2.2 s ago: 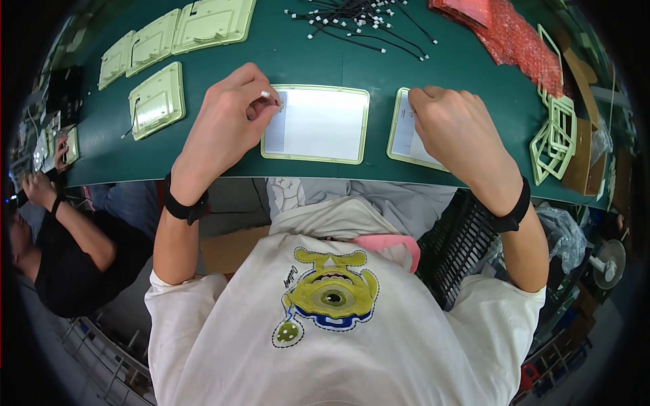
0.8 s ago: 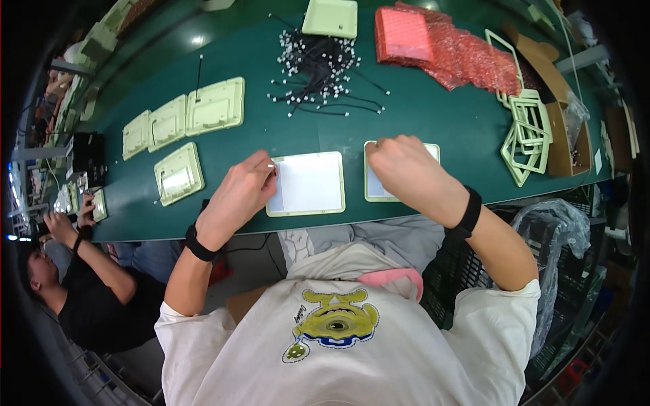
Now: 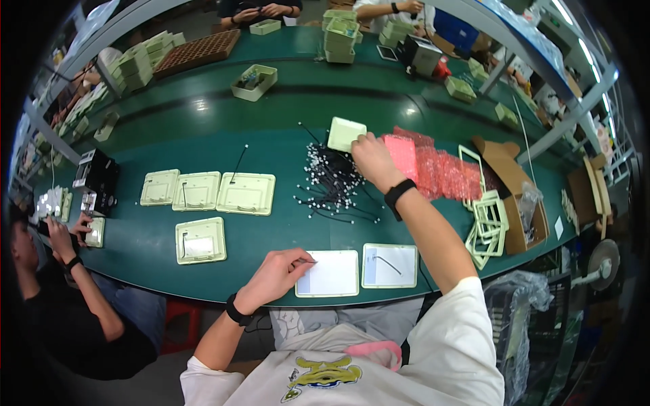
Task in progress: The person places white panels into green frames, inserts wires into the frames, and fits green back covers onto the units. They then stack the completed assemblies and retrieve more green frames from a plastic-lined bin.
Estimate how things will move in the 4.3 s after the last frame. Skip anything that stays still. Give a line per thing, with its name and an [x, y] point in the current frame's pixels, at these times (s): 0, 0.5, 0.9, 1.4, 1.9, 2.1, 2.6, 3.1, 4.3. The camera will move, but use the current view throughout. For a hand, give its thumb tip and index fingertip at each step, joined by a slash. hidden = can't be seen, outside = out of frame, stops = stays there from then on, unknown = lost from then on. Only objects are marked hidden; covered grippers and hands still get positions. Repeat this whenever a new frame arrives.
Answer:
green back cover: [346, 135] [346, 122] [356, 115] [374, 150] [332, 273] [332, 266] [329, 273] [327, 270] [324, 275]
black wire with white plug: [308, 262] [320, 249] [318, 246] [318, 246] [318, 250] [318, 251] [318, 254] [314, 256] [327, 257]
left hand: [307, 265]/[307, 261] [314, 258]/[316, 257] [313, 258]/[315, 259] [313, 255]/[317, 253] [309, 260]/[316, 251] [309, 262]/[316, 253] [304, 265]/[311, 259] [299, 273]/[293, 253] [303, 299]/[312, 256]
right hand: [360, 157]/[358, 149] [366, 128]/[367, 122] [374, 126]/[374, 122] [418, 138]/[404, 128] [311, 239]/[304, 241] [310, 234]/[304, 236] [307, 242]/[301, 243] [299, 248]/[297, 242] [355, 294]/[344, 268]

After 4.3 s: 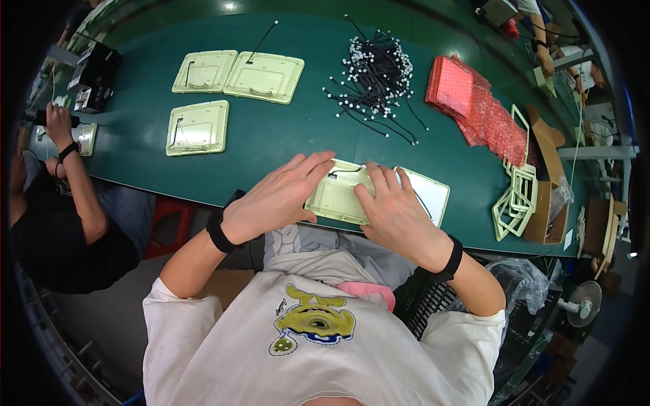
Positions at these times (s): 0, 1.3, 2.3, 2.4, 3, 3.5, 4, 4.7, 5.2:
green back cover: [340, 192] [274, 146] [264, 74] stops
black wire with white plug: [347, 171] [290, 119] hidden hidden hidden hidden hidden hidden hidden
green back cover: hidden hidden hidden hidden [469, 313] [464, 301] [472, 313] [434, 321] [439, 321]
left hand: [308, 215]/[330, 165] [230, 144]/[217, 120] [368, 231]/[402, 181] [366, 227]/[409, 176] [365, 255]/[357, 246] [401, 290]/[399, 282] [372, 286]/[377, 269] [378, 284]/[377, 272] [376, 280]/[375, 269]
right hand: [368, 222]/[364, 189] [305, 177]/[298, 138] [489, 244]/[496, 237] [495, 290]/[496, 286] [454, 331]/[467, 323] [461, 318]/[474, 304] [469, 320]/[476, 313] [446, 321]/[451, 324] [444, 324]/[450, 321]

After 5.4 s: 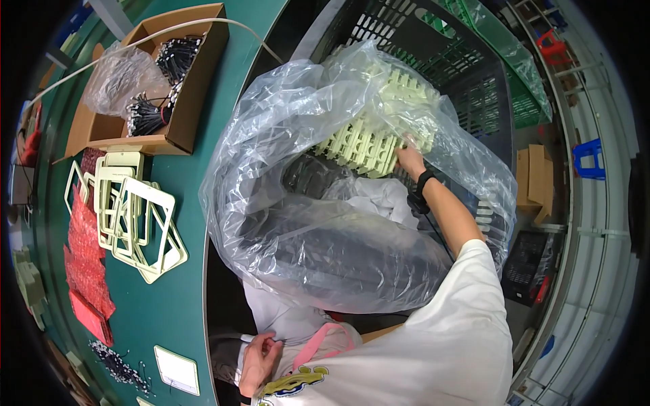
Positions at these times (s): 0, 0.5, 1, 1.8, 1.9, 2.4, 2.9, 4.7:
stack of green back covers: [374, 152] [374, 152] [374, 144] [388, 181] [404, 183] [456, 310] outside [114, 383]
left hand: [280, 344]/[273, 336] [282, 346]/[274, 336] [279, 342]/[271, 335] [279, 350]/[271, 341] [282, 348]/[274, 338] [312, 376]/[306, 362] outside [111, 396]/[106, 384]
right hand: [396, 153]/[403, 138] [357, 150]/[399, 150] [359, 147]/[399, 145] [383, 166]/[387, 150] [398, 159]/[396, 147] [479, 170]/[445, 146] outside/[125, 372] [108, 390]/[86, 355]

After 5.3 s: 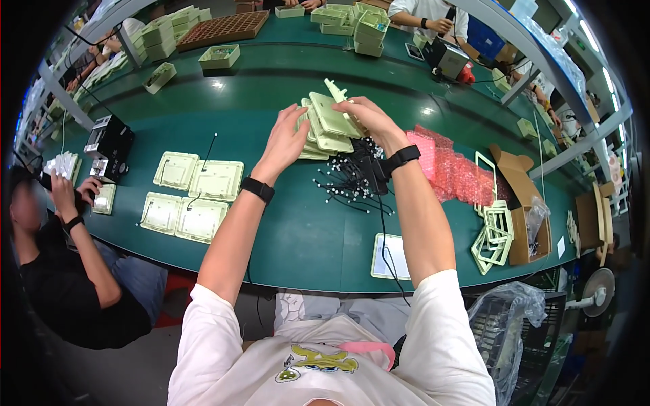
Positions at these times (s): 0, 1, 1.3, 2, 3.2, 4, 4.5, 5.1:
green back cover: [337, 95] [475, 161] [431, 272] [413, 265] [404, 254] [404, 255] [405, 255] [383, 262]
black wire with white plug: [387, 260] [387, 260] [390, 258] [397, 255] [399, 259] [400, 260] [400, 265] [377, 269]
left hand: [308, 122]/[306, 106] [383, 254]/[396, 242] [395, 264]/[404, 259] [384, 253]/[399, 248] [374, 276]/[386, 240] [374, 277]/[388, 241] [375, 276]/[390, 242] [351, 279]/[363, 244]
right hand: [333, 107]/[346, 106] [491, 195]/[466, 140] [428, 302]/[445, 257] [412, 290]/[416, 249] [416, 278]/[410, 242] [418, 273]/[408, 243] [416, 280]/[409, 244] [399, 288]/[388, 250]

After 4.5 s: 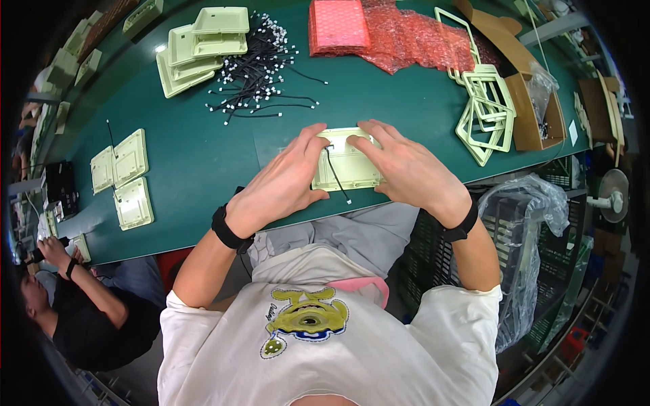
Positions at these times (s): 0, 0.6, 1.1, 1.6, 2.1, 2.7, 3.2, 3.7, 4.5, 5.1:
green back cover: [346, 159] [315, 177] [167, 194] [140, 206] stops
black wire with white plug: [337, 178] [304, 192] [158, 207] [126, 221] stops
green rectangular frame: hidden hidden hidden [497, 104] [488, 118] [373, 172] [250, 190] [239, 192] [247, 177] [247, 177]
green rectangular frame: hidden hidden hidden hidden [483, 91] [483, 91] [485, 88] [542, 69] [333, 171] [333, 171]
pink bubble-wrapped pack: [338, 25] [338, 25] [338, 25] [338, 25] [338, 25] [338, 25] [338, 25] [338, 25] [338, 25] [314, 20]
left hand: [322, 195]/[325, 145] [293, 205]/[289, 159] [176, 232]/[141, 210] [150, 240]/[148, 236] [337, 199]/[341, 192] [334, 133]/[332, 124] [219, 199]/[219, 194] [232, 209]/[201, 162] [281, 148]/[278, 104] [332, 16]/[308, 21]
right hand: [383, 186]/[354, 141] [360, 203]/[324, 157] [205, 208]/[179, 173] [171, 215]/[155, 180] [497, 142]/[508, 144] [395, 122]/[395, 107] [466, 101]/[471, 95] [539, 82]/[540, 82] [375, 38]/[392, 40] [338, 28]/[342, 29]

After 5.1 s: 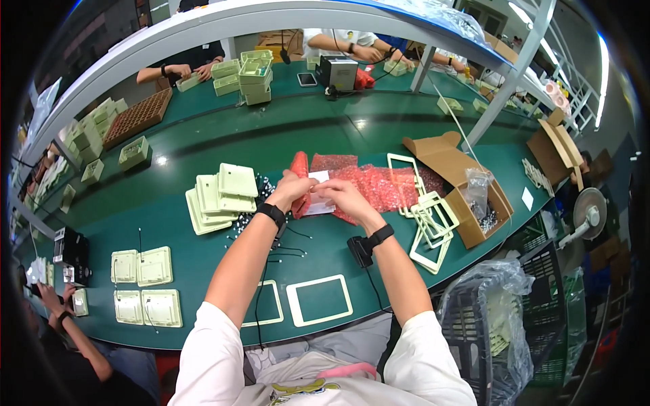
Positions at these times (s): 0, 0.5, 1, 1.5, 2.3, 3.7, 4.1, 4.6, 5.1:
pink bubble-wrapped pack: [300, 181] [309, 194] [307, 197] [300, 202] stops
white panel: [320, 193] [339, 192] [342, 183] [335, 209] [285, 322] [306, 297] [293, 295] stops
white panel: hidden hidden hidden [334, 209] [287, 319] [251, 305] stops
left hand: [312, 177]/[295, 179] [309, 192]/[314, 188] [295, 201]/[300, 181] [329, 197]/[329, 179] [280, 288]/[305, 292] [257, 326]/[242, 288] [245, 290]/[229, 276] [225, 300]/[210, 289] [233, 313]/[228, 297]
right hand: [316, 192]/[320, 189] [329, 207]/[357, 181] [343, 209]/[366, 175] [342, 231]/[344, 204] [307, 336]/[264, 323] [316, 318]/[298, 280] [262, 349]/[252, 286] [266, 325]/[242, 288] [275, 318]/[243, 295]

